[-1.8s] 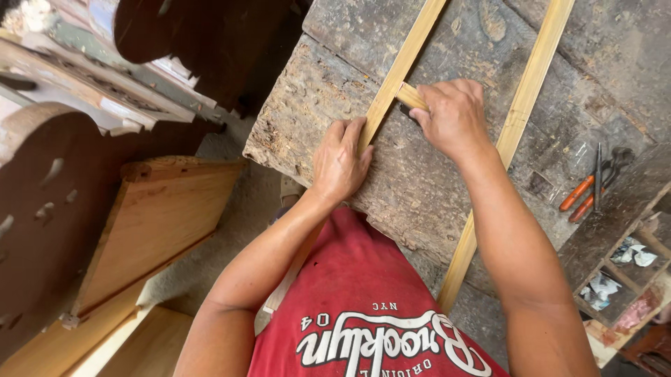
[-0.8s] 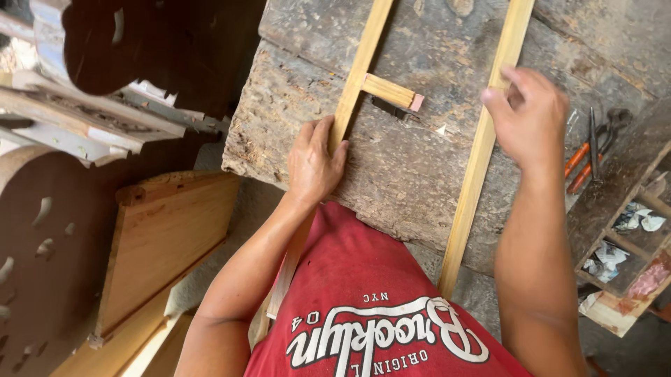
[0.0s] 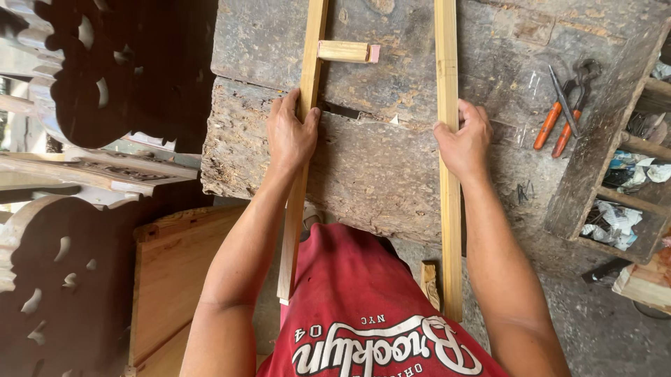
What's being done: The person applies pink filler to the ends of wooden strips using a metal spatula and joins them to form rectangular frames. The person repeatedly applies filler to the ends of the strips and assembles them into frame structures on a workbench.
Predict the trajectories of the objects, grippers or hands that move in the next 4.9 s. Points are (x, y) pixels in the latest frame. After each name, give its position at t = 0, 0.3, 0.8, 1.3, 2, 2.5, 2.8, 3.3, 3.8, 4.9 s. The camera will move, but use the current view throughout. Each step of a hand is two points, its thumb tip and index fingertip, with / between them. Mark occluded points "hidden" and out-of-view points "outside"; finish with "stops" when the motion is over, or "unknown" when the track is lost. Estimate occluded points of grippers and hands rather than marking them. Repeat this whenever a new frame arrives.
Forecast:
wooden strip with short crosspiece: (312, 52) (297, 58) (314, 101) (362, 151) (321, 120) (312, 93) (226, 88) (307, 64) (310, 58) (310, 58)
plain long wooden strip: (447, 63) (459, 67) (470, 124) (434, 191) (434, 191) (434, 191) (428, 136) (449, 167) stops
metal spatula: (610, 268) (610, 268) (610, 268) (610, 268) (610, 268) (610, 268) (610, 268) (585, 266) (609, 285) (663, 313)
left hand: (314, 111)/(295, 90) (297, 117)/(282, 97) (282, 178)/(289, 156) (295, 197)/(316, 178) (279, 78)/(298, 70) (337, 241)/(358, 225) (325, 270)/(346, 250) (389, 250)/(384, 240) (376, 248)/(372, 231) (383, 268)/(414, 252)
right hand: (441, 125)/(454, 104) (449, 132)/(461, 111) (463, 154)/(485, 134) (511, 190)/(508, 185) (375, 243)/(387, 236) (363, 211)/(376, 205) (423, 249)/(424, 244) (558, 234)/(574, 233) (593, 261)/(590, 255) (636, 297)/(644, 291)

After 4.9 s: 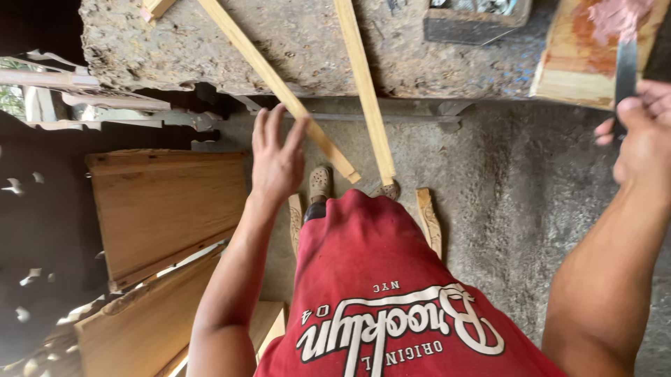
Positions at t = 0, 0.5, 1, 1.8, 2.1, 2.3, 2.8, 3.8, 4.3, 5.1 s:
wooden strip with short crosspiece: (215, 10) (185, 0) outside outside outside outside outside outside outside outside
metal spatula: (626, 79) (383, 179) (377, 176) (362, 173) (370, 183) (371, 180) (370, 162) (367, 161) (381, 183) (360, 187)
left hand: (296, 153)/(304, 116) (329, 144)/(344, 132) (330, 141)/(338, 137) (329, 141)/(337, 137) (331, 137)/(351, 132) (333, 145)/(341, 137) (330, 140)/(328, 134) (331, 140)/(336, 133) (334, 126)/(348, 121) (324, 130)/(336, 123)
right hand: (627, 100)/(633, 89) (391, 212)/(391, 200) (386, 212)/(385, 200) (376, 207)/(376, 195) (386, 214)/(388, 203) (387, 209)/(389, 198) (400, 192)/(396, 188) (389, 196)/(384, 184) (383, 214)/(384, 202) (329, 190)/(332, 178)

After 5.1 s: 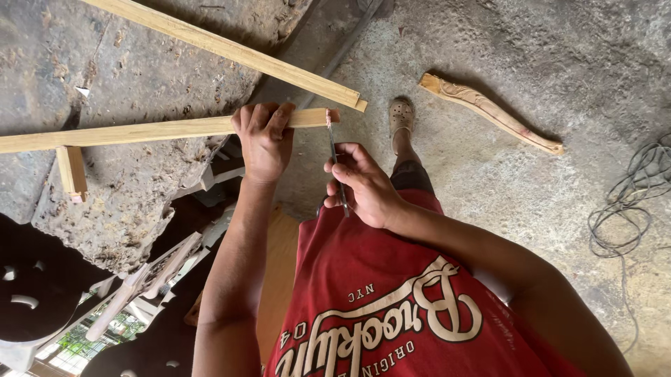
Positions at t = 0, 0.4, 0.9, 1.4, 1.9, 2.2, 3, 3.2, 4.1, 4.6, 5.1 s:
wooden strip with short crosspiece: (69, 139) (69, 139) (77, 129) (93, 146) (96, 179) (127, 210) (165, 106) (187, 102) (108, 201) (174, 155) (199, 140)
metal spatula: (335, 162) (342, 164) (374, 151) (392, 117) (365, 121) (337, 123) hidden hidden (299, 158) (462, 120) (445, 120)
left hand: (290, 120)/(291, 105) (289, 119)/(290, 104) (308, 122)/(308, 104) (219, 146)/(231, 157) (221, 183)/(224, 180) (239, 264)/(236, 263) (156, 237)/(141, 233) (119, 194)/(115, 186) (241, 163)/(234, 133) (333, 118)/(317, 91) (329, 114)/(316, 89)
right hand: (337, 167)/(332, 154) (345, 168)/(339, 154) (379, 159)/(371, 132) (403, 120)/(384, 104) (373, 121)/(355, 112) (343, 122)/(328, 119) outside unknown

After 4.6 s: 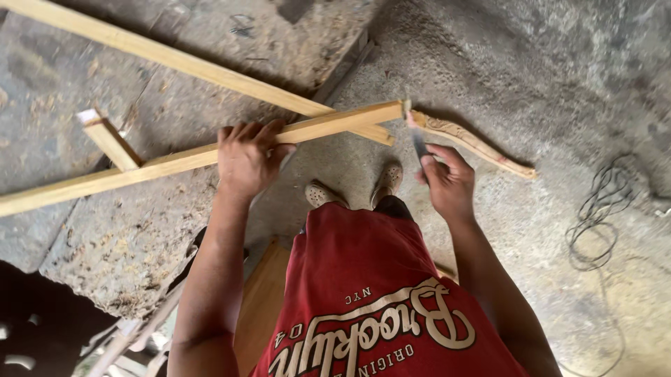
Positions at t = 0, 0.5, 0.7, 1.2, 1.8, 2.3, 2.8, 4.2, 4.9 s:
wooden strip with short crosspiece: (134, 175) (159, 161) (155, 158) (155, 156) (157, 156) (156, 154) (153, 148) (151, 150) (140, 154)
metal spatula: (420, 149) (403, 148) (415, 146) (402, 145) (436, 111) (431, 112) (442, 106) (437, 105) (454, 84)
left hand: (296, 145)/(280, 119) (293, 141)/(281, 118) (289, 141)/(277, 117) (285, 134)/(274, 122) (290, 137)/(278, 113) (293, 136)/(280, 113) (294, 133)/(279, 110) (294, 132)/(278, 109) (288, 128)/(275, 111)
right hand: (425, 159)/(424, 149) (404, 168)/(407, 147) (416, 171)/(417, 151) (410, 158)/(407, 142) (446, 121)/(443, 108) (433, 120)/(431, 107) (462, 117)/(454, 106) (461, 110)/(450, 105) (464, 100)/(462, 84)

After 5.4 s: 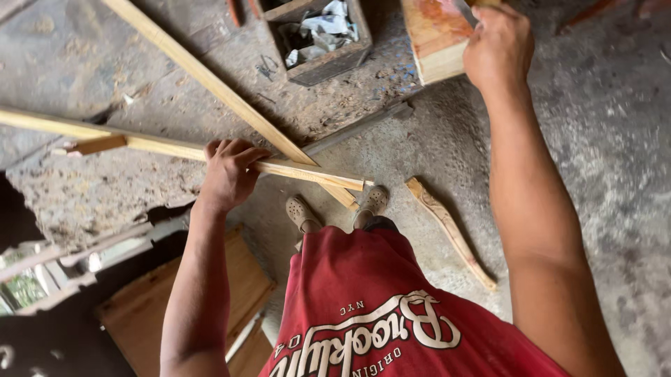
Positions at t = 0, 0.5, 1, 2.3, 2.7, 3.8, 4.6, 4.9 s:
wooden strip with short crosspiece: (126, 138) (128, 139) (126, 137) (128, 143) (134, 142) (150, 139) (138, 155) (128, 144)
metal spatula: (467, 13) (424, 112) (410, 181) (414, 160) (416, 177) (454, 47) (434, 41) (434, 41)
left hand: (260, 166)/(267, 157) (257, 158)/(267, 145) (259, 152)/(265, 141) (265, 154)/(272, 146) (265, 158)/(275, 146) (275, 155)/(285, 149) (264, 180)/(266, 156) (88, 169)/(88, 155)
right hand: (481, 31)/(474, 16) (452, 123)/(443, 113) (423, 191)/(420, 183) (434, 161)/(424, 153) (441, 177)/(426, 170) (471, 58)/(468, 48) (320, 174)/(311, 148) (334, 154)/(333, 136)

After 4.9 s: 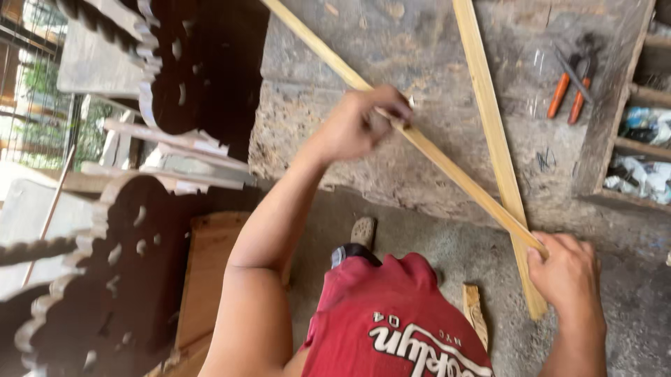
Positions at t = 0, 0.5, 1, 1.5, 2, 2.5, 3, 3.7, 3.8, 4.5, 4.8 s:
wooden strip with short crosspiece: (390, 115) (408, 121) (416, 123) (392, 62) (362, 27) (314, 15) (286, 9) (296, 17) (327, 33) (397, 124) (361, 60)
left hand: (385, 125)/(403, 119) (369, 95)/(373, 89) (356, 145)/(343, 138) (381, 121)/(372, 118) (384, 103)/(371, 88) (329, 89)/(329, 69) (296, 86)/(284, 62) (284, 91)/(287, 64) (292, 110)/(303, 80) (333, 83)/(352, 73) (340, 122)/(350, 116)
right hand: (531, 252)/(537, 237) (558, 242)/(569, 234) outside (450, 283)/(445, 258) (405, 259)/(410, 220) (363, 220)/(371, 183) (416, 222)/(418, 200) (464, 205)/(468, 182) (495, 190)/(507, 161) (526, 212)/(533, 187) (425, 166)/(436, 153)

